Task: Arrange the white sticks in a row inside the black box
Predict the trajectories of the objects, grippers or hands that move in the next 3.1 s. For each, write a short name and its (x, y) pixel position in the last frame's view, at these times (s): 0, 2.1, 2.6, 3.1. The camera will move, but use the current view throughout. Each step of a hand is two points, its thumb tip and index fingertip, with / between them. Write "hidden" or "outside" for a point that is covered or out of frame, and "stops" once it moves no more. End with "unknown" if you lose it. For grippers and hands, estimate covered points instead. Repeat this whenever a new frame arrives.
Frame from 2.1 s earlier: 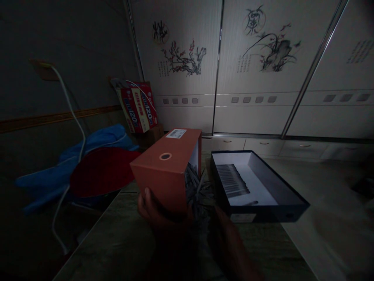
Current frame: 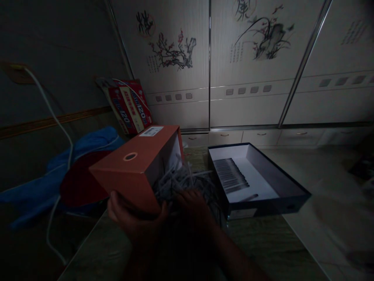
pile of white sticks: (186, 191) (183, 200) stops
left hand: (165, 201)/(111, 194) (158, 206)/(107, 193) (158, 207)/(104, 195) (161, 211)/(111, 197)

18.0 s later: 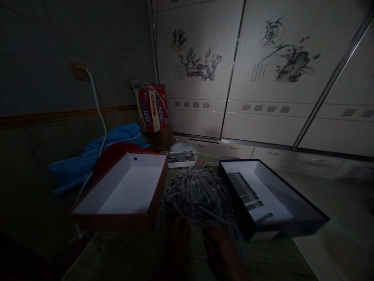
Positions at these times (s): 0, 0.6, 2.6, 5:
white stick: (186, 236) (179, 225) (185, 233) hidden
left hand: (189, 219)/(189, 219) (189, 227)/(190, 233) (189, 229)/(192, 236) unknown
right hand: (210, 240)/(201, 236) (217, 210)/(215, 212) (209, 253)/(211, 259) (205, 230)/(191, 219)

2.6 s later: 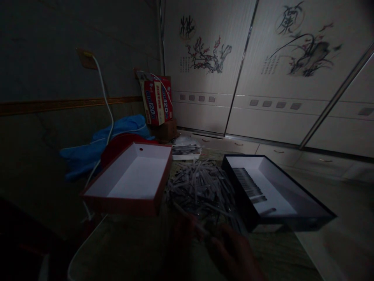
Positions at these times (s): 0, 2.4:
right hand: (212, 239)/(213, 244) (208, 219)/(195, 208)

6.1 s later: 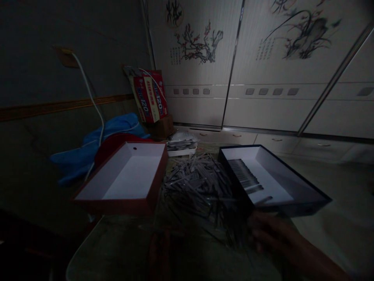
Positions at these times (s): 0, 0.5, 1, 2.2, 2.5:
white stick: (164, 229) (167, 228) (178, 222) (188, 220) (189, 222)
left hand: (164, 231)/(167, 230) (167, 234)/(168, 227) (182, 228)/(180, 224) (193, 221)/(195, 222) (196, 223)/(198, 225)

